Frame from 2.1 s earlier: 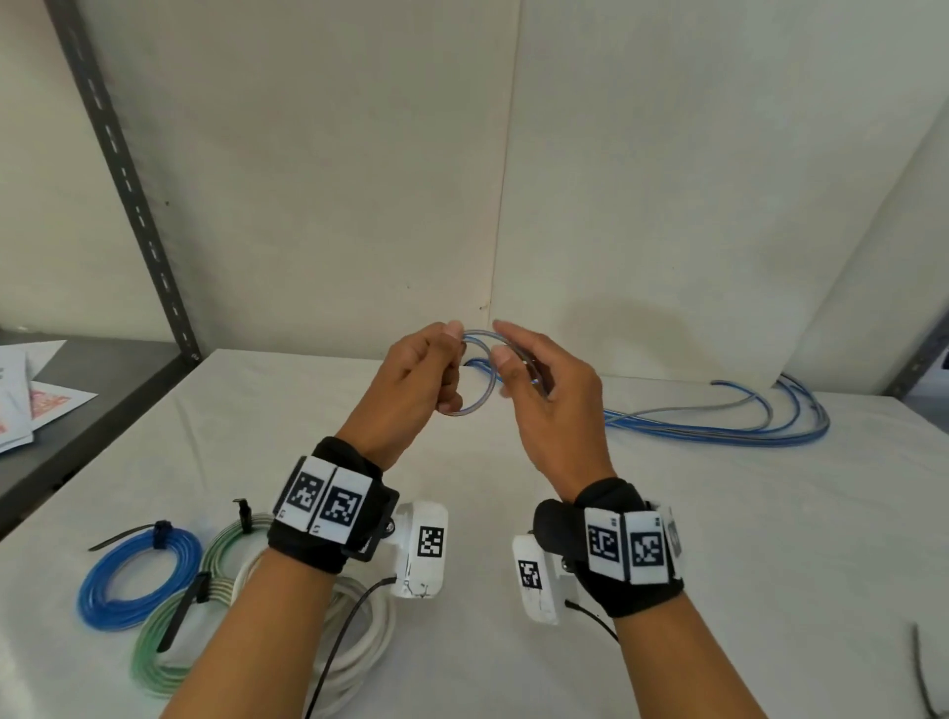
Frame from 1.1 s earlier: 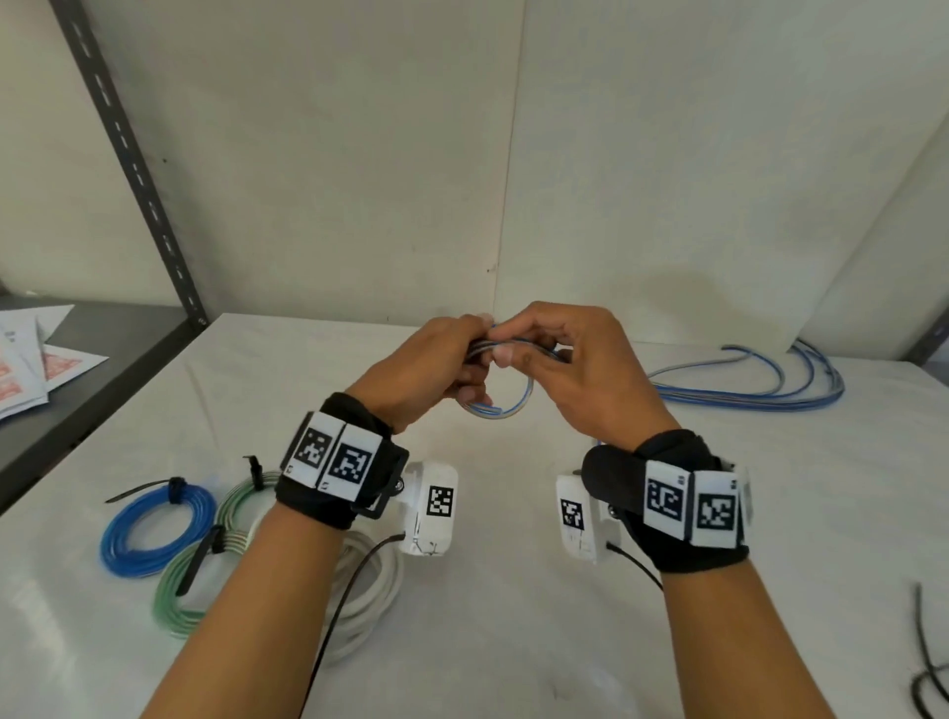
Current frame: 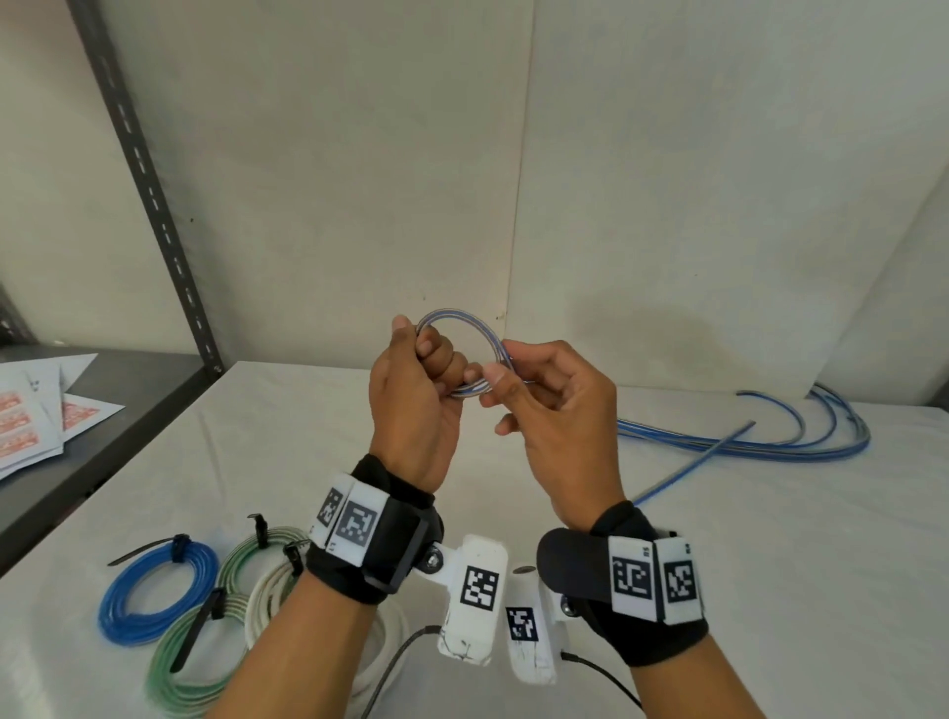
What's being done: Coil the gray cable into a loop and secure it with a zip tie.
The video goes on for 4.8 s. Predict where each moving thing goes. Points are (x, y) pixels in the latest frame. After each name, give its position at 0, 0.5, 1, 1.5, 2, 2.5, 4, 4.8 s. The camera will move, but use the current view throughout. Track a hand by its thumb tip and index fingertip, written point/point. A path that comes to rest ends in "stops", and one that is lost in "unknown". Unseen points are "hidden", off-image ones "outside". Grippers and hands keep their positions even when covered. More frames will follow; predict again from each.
gray-blue translucent cable: (463, 353) (486, 375) (489, 401) (482, 380) (495, 442) (497, 381) (468, 372) (495, 435)
left hand: (404, 316)/(424, 356) (437, 335)/(469, 368) (463, 339)/(455, 382) (441, 333)/(447, 371) (490, 423)/(494, 422) (475, 359)/(478, 357) (422, 311)/(423, 357) (484, 360)/(486, 432)
right hand: (497, 365)/(506, 353) (526, 370)/(526, 347) (522, 368)/(524, 361) (511, 370)/(519, 366) (509, 417)/(513, 415) (535, 357)/(532, 354) (524, 367)/(523, 368) (515, 411)/(513, 402)

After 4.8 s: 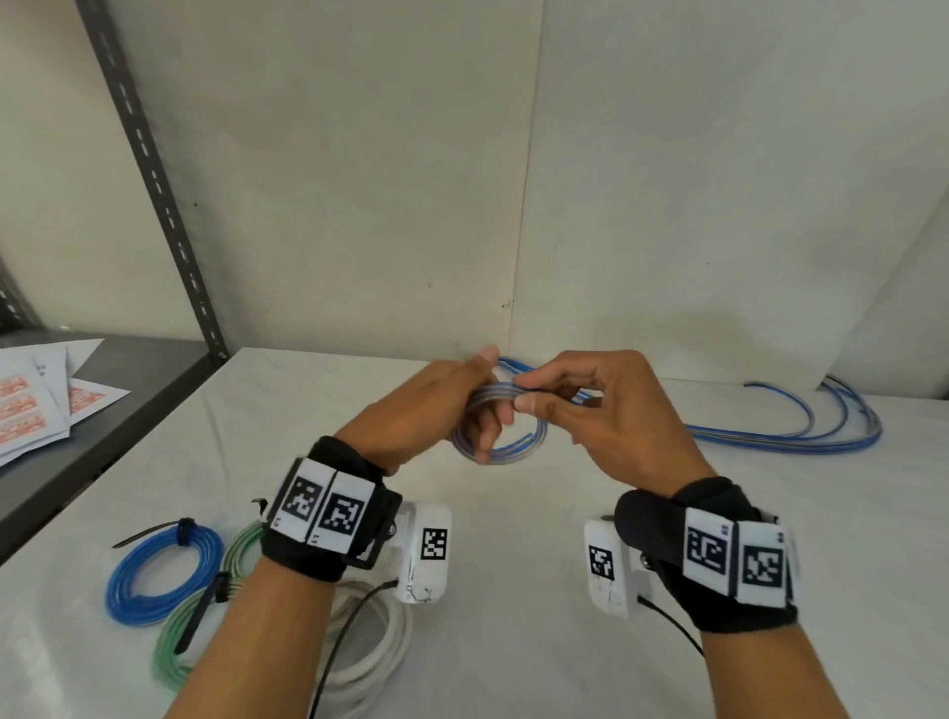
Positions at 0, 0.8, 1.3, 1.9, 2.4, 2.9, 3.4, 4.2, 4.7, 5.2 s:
gray-blue translucent cable: (501, 422) (490, 346) (511, 341) (508, 324) (496, 431) (490, 420) (474, 367) (475, 350) (494, 421) (470, 365)
left hand: (490, 346)/(492, 419) (436, 291)/(451, 341) (486, 337)/(502, 330) (484, 325)/(498, 315) (505, 351)/(490, 422) (495, 352)/(473, 413) (445, 304)/(426, 354) (432, 302)/(436, 348) (481, 352)/(488, 407) (428, 313)/(428, 350)
right hand: (522, 399)/(520, 389) (524, 349)/(535, 334) (554, 337)/(561, 322) (549, 337)/(560, 335) (501, 409)/(502, 407) (504, 393)/(504, 388) (521, 349)/(510, 350) (508, 352)/(519, 332) (507, 386)/(492, 374) (521, 346)/(517, 343)

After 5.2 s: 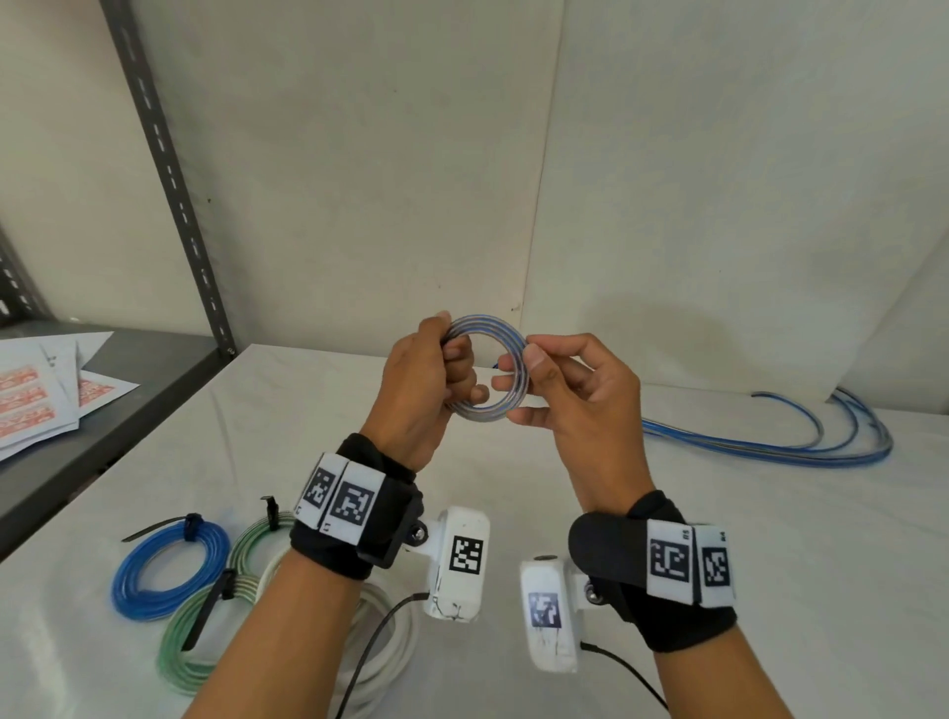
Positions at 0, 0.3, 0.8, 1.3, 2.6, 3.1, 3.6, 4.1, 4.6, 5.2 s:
gray-blue translucent cable: (483, 368) (498, 358) (513, 434) (496, 394) (507, 409) (509, 366) (490, 345) (488, 344) (505, 350) (501, 434)
left hand: (442, 314)/(443, 352) (446, 310)/(459, 352) (503, 344)/(511, 407) (483, 330)/(476, 380) (509, 361)/(509, 400) (488, 318)/(502, 354) (459, 302)/(478, 333) (454, 301)/(475, 327) (455, 297)/(503, 338) (495, 375)/(504, 434)
right hand: (536, 350)/(531, 347) (541, 349)/(553, 358) (525, 409)/(550, 411) (540, 377)/(538, 369) (535, 383)/(530, 350) (565, 339)/(561, 347) (547, 348)/(542, 336) (528, 353)/(541, 356) (546, 354)/(561, 348) (524, 413)/(530, 402)

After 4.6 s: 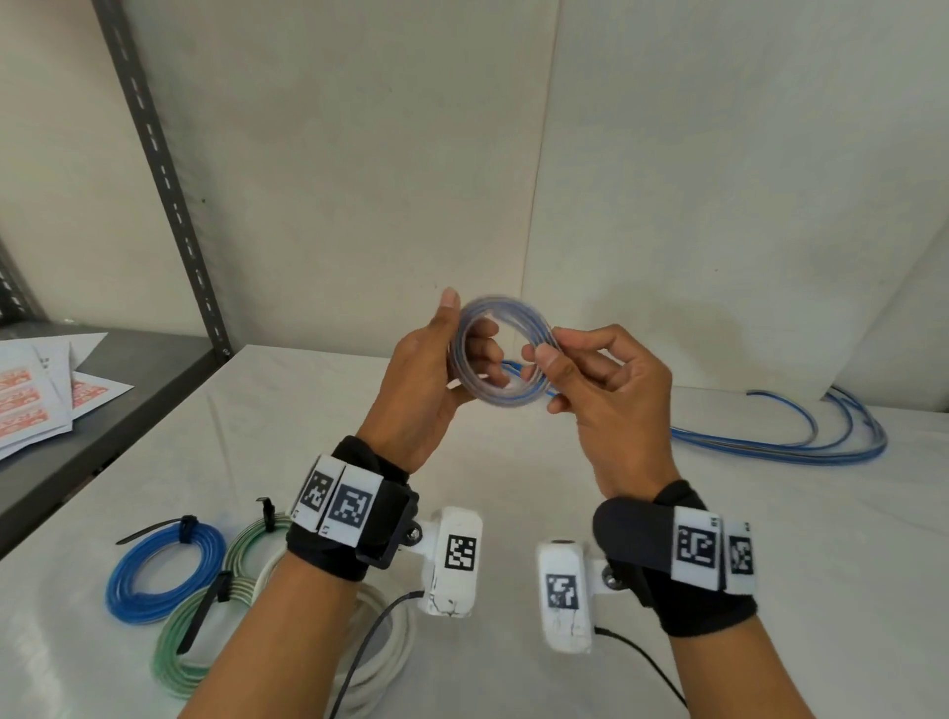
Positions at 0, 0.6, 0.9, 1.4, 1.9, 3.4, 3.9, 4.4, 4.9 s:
gray-blue translucent cable: (501, 350) (498, 434) (500, 422) (499, 394) (487, 417) (710, 604) (629, 501) (529, 422) (506, 415)
black zip tie: hidden hidden hidden hidden hidden outside (765, 438) (568, 372) (533, 366)
left hand: (451, 297)/(499, 338) (491, 375)/(501, 434) (493, 361)/(485, 409) (476, 334)/(484, 385) (471, 354)/(483, 404) (725, 520)/(699, 568) (630, 432)/(620, 473) (506, 367)/(506, 403) (488, 360)/(490, 382)
right hand: (543, 354)/(557, 348) (521, 412)/(526, 402) (534, 383)/(527, 380) (513, 377)/(531, 361) (503, 400)/(513, 382) outside (792, 412)/(789, 421) (579, 342)/(571, 351) (532, 383)/(534, 388)

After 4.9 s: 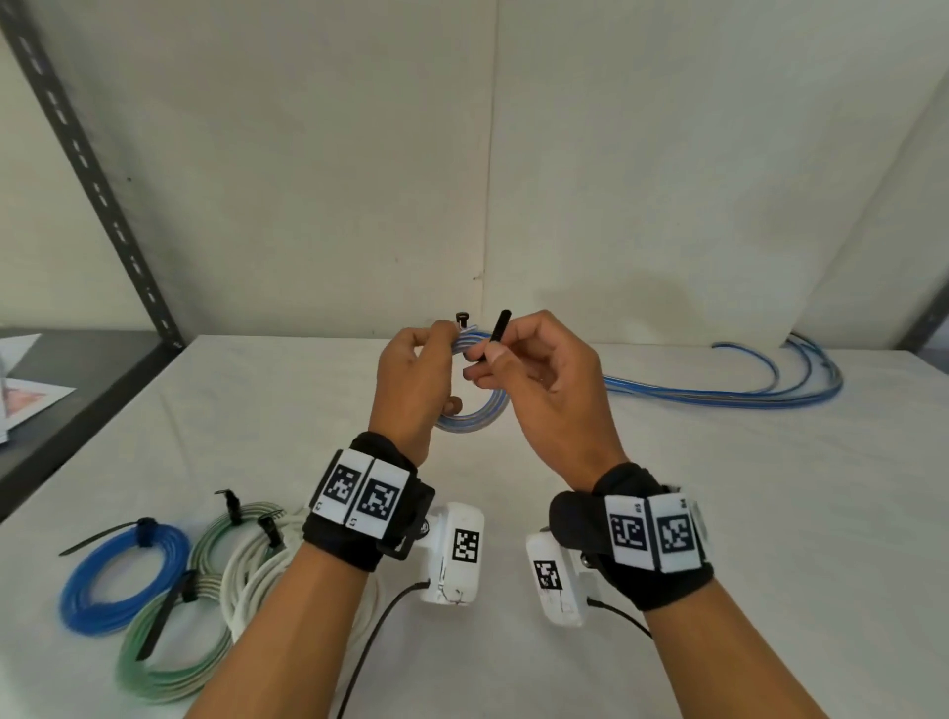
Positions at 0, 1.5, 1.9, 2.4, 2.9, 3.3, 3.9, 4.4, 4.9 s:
gray-blue translucent cable: (473, 383) (488, 373) (486, 369) (482, 374) (502, 393) (538, 428) (500, 410) (490, 397) (486, 408)
black zip tie: (497, 329) (515, 368) (513, 361) (512, 347) (533, 361) (555, 371) (502, 359) (486, 337) (497, 346)
left hand: (450, 327)/(454, 350) (499, 323)/(515, 325) (497, 325)/(515, 322) (496, 323)/(498, 345) (520, 349)/(523, 366) (540, 371)/(523, 407) (492, 335)/(458, 362) (474, 313)/(443, 342) (485, 319)/(473, 348)
right hand: (497, 347)/(499, 352) (525, 340)/(513, 354) (522, 336)/(532, 328) (530, 331)/(530, 308) (544, 332)/(522, 334) (576, 322)/(567, 322) (518, 335)/(520, 362) (511, 337)/(504, 348) (518, 349)/(519, 352)

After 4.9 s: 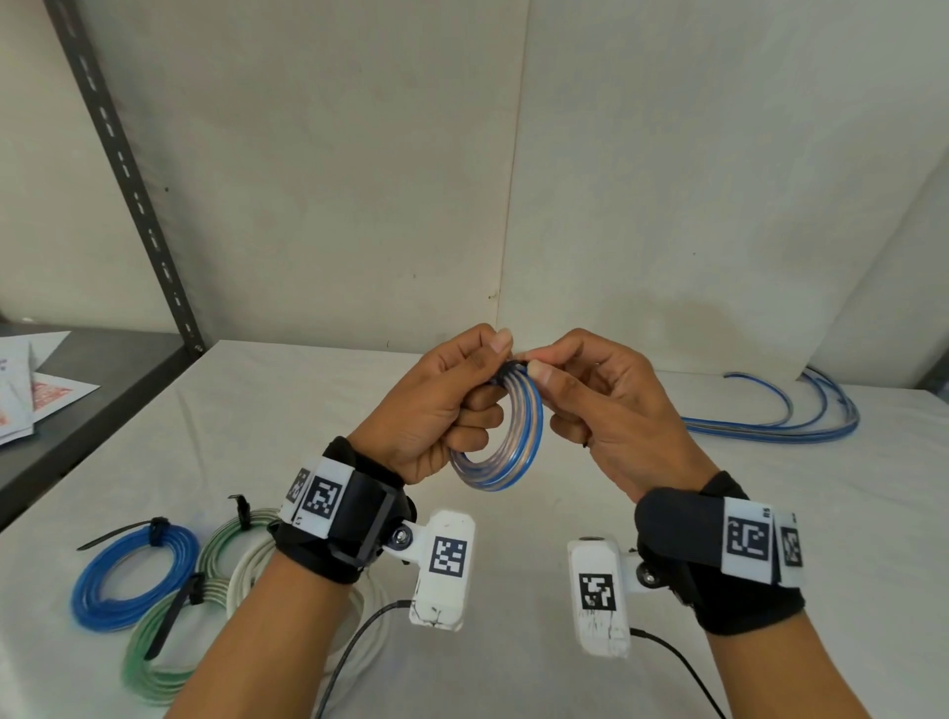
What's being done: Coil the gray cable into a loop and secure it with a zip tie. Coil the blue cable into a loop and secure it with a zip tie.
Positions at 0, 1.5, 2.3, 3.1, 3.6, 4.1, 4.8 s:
gray-blue translucent cable: (498, 430) (514, 378) (493, 409) (387, 489) (424, 539) stops
black zip tie: (512, 369) (532, 341) (490, 361) (379, 432) (395, 483) stops
bunch of loose blue cables: (749, 430) (749, 430) (749, 430) (749, 430) (749, 430) (749, 430) (818, 446)
left hand: (501, 342)/(487, 370) (499, 347)/(509, 356) (453, 362)/(449, 400) (343, 468)/(343, 459) (442, 370)/(434, 373) (581, 422)/(561, 411) (551, 404)/(545, 382)
right hand: (532, 373)/(533, 376) (542, 366)/(530, 370) (488, 392)/(498, 397) (417, 465)/(422, 459) (522, 443)/(534, 416) (616, 442)/(610, 432) (724, 456)/(715, 445)

